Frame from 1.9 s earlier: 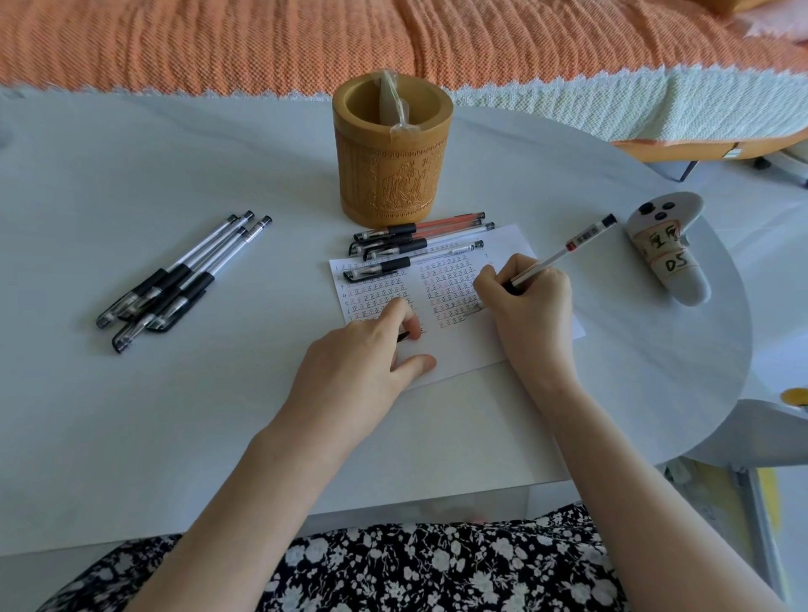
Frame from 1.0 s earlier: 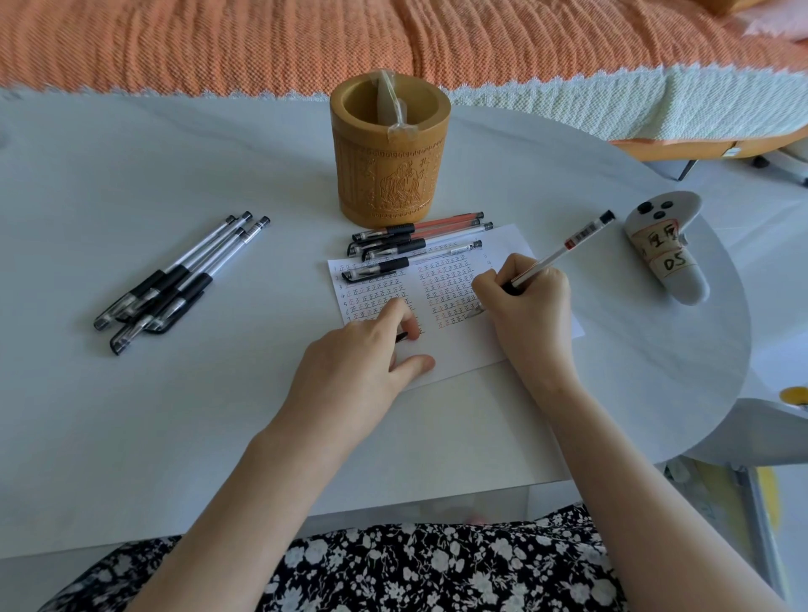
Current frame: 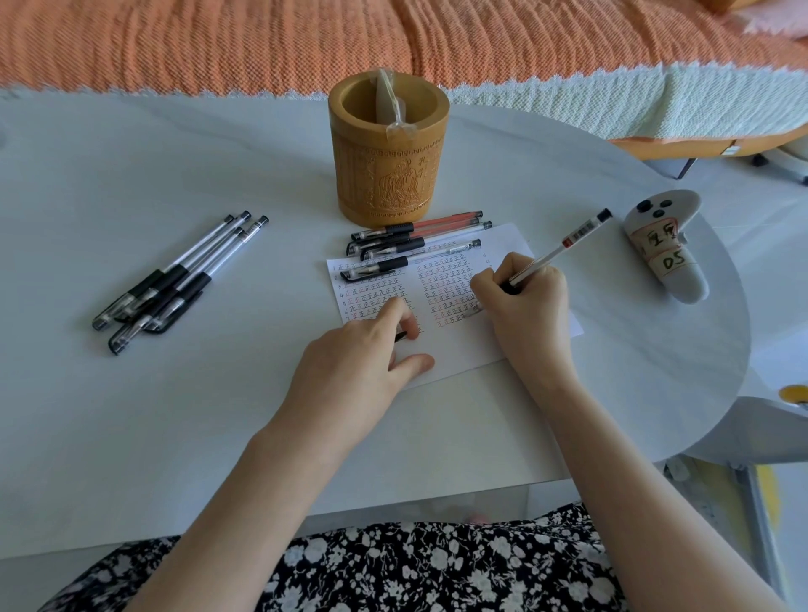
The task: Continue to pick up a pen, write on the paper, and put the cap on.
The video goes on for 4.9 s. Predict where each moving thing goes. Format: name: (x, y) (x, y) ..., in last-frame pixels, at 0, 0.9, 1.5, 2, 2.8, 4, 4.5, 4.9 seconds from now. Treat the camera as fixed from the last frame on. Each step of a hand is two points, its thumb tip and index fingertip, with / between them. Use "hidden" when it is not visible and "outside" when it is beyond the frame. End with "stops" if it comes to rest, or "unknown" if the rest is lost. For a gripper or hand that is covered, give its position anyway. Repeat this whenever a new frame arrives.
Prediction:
black gel pen with red label: (552, 254) (553, 253) (562, 253) (527, 270) (476, 277) (420, 271) (412, 273) (412, 273)
black gel pen: (208, 271) (208, 271) (208, 271) (208, 271) (208, 271) (208, 271) (208, 271) (232, 271)
clear pen cap with black clip: (398, 336) (398, 336) (398, 333) (405, 328) (403, 310) (364, 283) stops
clear pen cap with black clip: (160, 319) (160, 319) (160, 319) (160, 319) (160, 319) (160, 319) (218, 323) (266, 327)
left hand: (438, 345)/(415, 325) (436, 346)/(411, 327) (437, 344)/(417, 328) (426, 340)/(420, 320) (418, 319)/(407, 314) (385, 275)/(365, 262) (233, 279)/(241, 255) (218, 271)/(226, 255)
right hand: (484, 283)/(512, 302) (484, 283)/(511, 301) (490, 278)/(513, 300) (479, 257)/(465, 292) (447, 275)/(446, 286) (452, 261)/(443, 278) (432, 276)/(430, 281) (429, 279)/(424, 278)

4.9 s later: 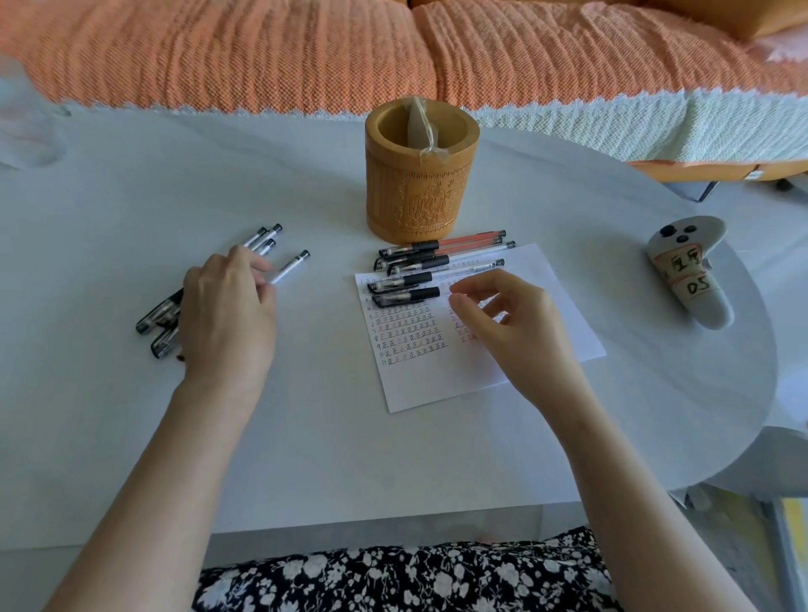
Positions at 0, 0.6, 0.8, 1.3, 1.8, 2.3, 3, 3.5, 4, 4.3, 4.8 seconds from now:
black gel pen: (269, 283) (430, 314) (450, 299) (466, 297) (509, 310) (582, 289) (590, 286) (584, 285) stops
clear pen cap with black clip: (304, 337) (378, 346) (390, 332) (408, 329) (432, 345) (415, 351) (418, 359) stops
left hand: (253, 282)/(260, 266) (433, 324)/(421, 299) (427, 317)/(421, 328) (438, 312)/(425, 328) (482, 333)/(467, 325) (466, 363)/(438, 338) (465, 370)/(438, 338) stops
right hand: (455, 296)/(450, 295) (463, 274)/(446, 290) (488, 258)/(466, 276) (502, 252)/(484, 275) (443, 308)/(484, 314) (517, 264)/(501, 290) (516, 284)/(541, 320) (513, 287)/(532, 321) (510, 288)/(535, 322) (512, 294)/(540, 323) (513, 297)/(536, 324)

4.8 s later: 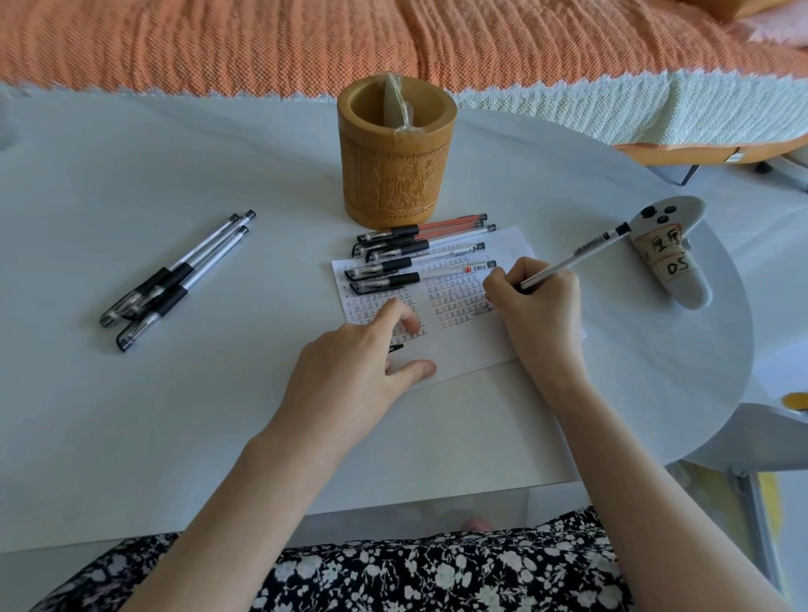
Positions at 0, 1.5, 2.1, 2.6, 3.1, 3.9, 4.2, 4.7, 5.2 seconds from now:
black gel pen: (561, 265) (559, 264) (560, 263) (562, 262) (540, 277) (476, 276) (474, 277) (461, 266) (427, 243)
clear pen cap with black clip: (395, 347) (395, 348) (396, 349) (397, 347) (425, 343) (412, 312) (411, 311) (400, 287) (383, 273)
left hand: (444, 356)/(417, 324) (445, 354)/(418, 323) (446, 355)/(419, 323) (443, 358)/(419, 327) (438, 357)/(449, 277) (428, 323)/(419, 318) (425, 318)/(418, 319) (415, 290)/(411, 293) (378, 253)/(367, 235)
right hand: (494, 280)/(518, 308) (494, 286)/(520, 307) (494, 285)/(519, 307) (497, 286)/(522, 302) (481, 258)/(472, 309) (450, 291)/(431, 296) (445, 291)/(434, 292) (429, 274)/(430, 298) (432, 275)/(426, 293)

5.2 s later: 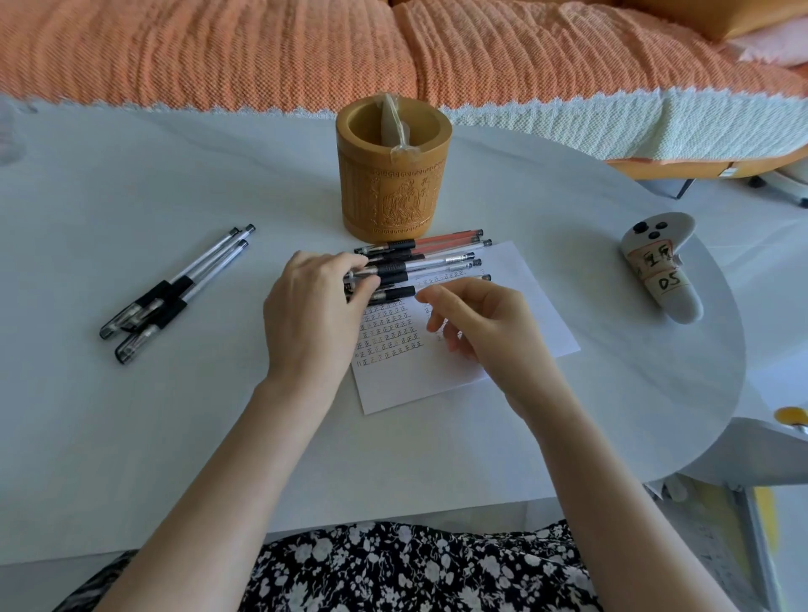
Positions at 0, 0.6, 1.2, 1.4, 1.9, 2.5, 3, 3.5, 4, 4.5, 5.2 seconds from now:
black gel pen: (184, 300) (184, 300) (316, 302) (383, 329) (416, 298) (443, 298) (471, 310) (559, 289) (561, 281) stops
clear pen cap with black clip: (376, 293) (355, 279) stops
clear pen cap with black clip: (133, 346) (133, 346) (225, 338) (259, 336) (354, 328) (382, 332) (389, 347) (389, 360) stops
left hand: (374, 267)/(364, 250) (228, 281)/(235, 255) (334, 301)/(333, 282) (399, 332)/(381, 303) (387, 325)/(391, 313) (413, 319)/(411, 335) (435, 338)/(418, 343) (427, 364)/(399, 350) stops
right hand: (427, 290)/(421, 307) (425, 293)/(416, 307) (409, 283)/(396, 284) (414, 286)/(391, 295) (494, 242)/(465, 260) (445, 266)/(439, 297) (423, 313)/(455, 301) (482, 266)/(481, 293) (495, 285)/(508, 318) (495, 289)/(516, 319) (498, 290)/(521, 318)

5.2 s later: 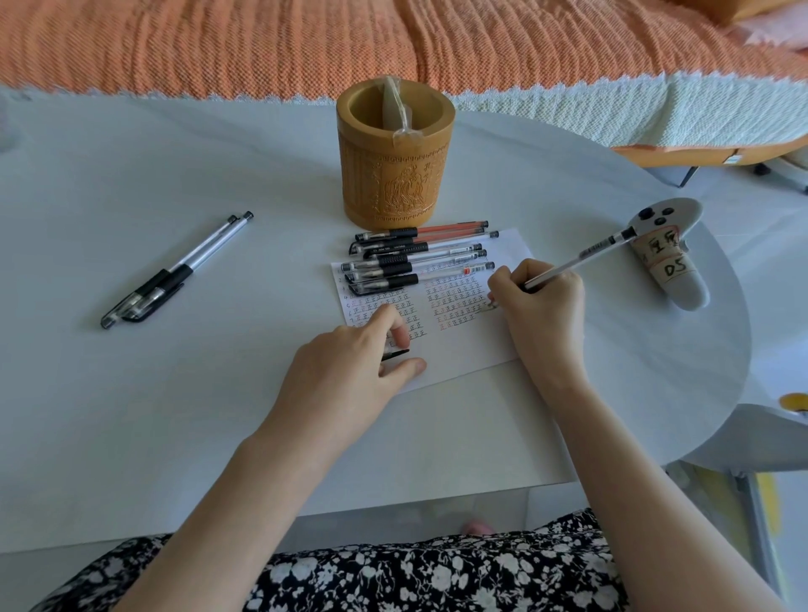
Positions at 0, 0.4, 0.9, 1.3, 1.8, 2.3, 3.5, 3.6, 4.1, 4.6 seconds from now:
black gel pen: (564, 268) (562, 266) (562, 266) (566, 267) (560, 265) (560, 265) (542, 279) (535, 283) (523, 285) (476, 276)
clear pen cap with black clip: (394, 351) (394, 351) (394, 351) (395, 350) (394, 351) (393, 352) (408, 322) (405, 321) (413, 333) (408, 311)
left hand: (431, 351)/(403, 338) (431, 352)/(401, 340) (433, 352)/(402, 341) (432, 352)/(402, 340) (432, 353)/(401, 339) (431, 352)/(402, 340) (430, 340)/(423, 309) (426, 337)/(422, 310) (436, 346)/(420, 306) (415, 319)/(410, 313)
right hand: (502, 277)/(525, 306) (498, 286)/(526, 307) (500, 283)/(523, 307) (501, 277)/(520, 305) (496, 287)/(516, 310) (497, 289)/(517, 310) (478, 262)/(495, 294) (475, 267)/(495, 301) (462, 274)/(486, 305) (447, 281)/(425, 295)

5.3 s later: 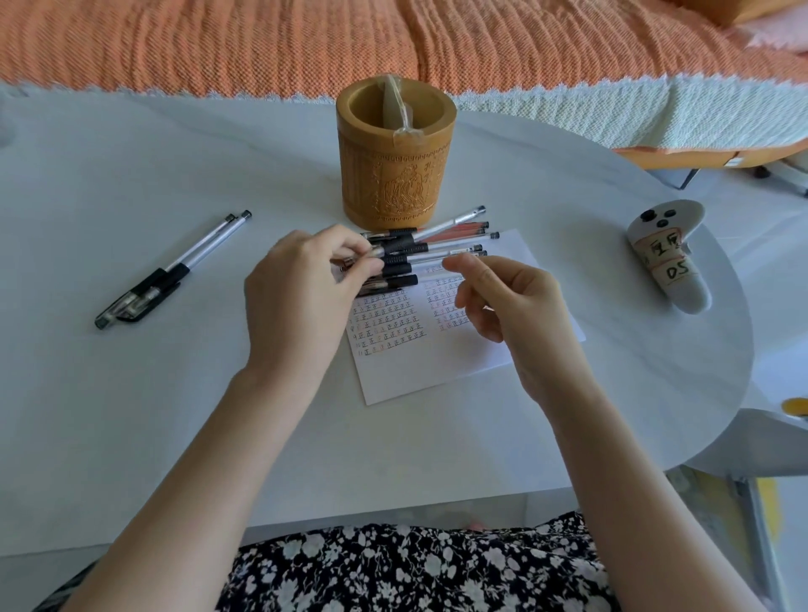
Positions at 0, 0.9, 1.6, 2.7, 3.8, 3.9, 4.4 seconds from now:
black gel pen: (187, 266) (187, 266) (377, 317) (461, 294) (573, 267) (573, 267) (567, 267)
clear pen cap with black clip: (136, 307) hidden (332, 370) (386, 328) (399, 350) stops
left hand: (379, 249)/(367, 245) (196, 272)/(207, 244) (387, 320)/(375, 290) (443, 312)/(432, 318) (438, 360)/(427, 338) stops
right hand: (461, 258)/(445, 274) (439, 275)/(424, 291) (404, 275)/(385, 275) (433, 284)/(469, 294) (510, 272)/(528, 308) stops

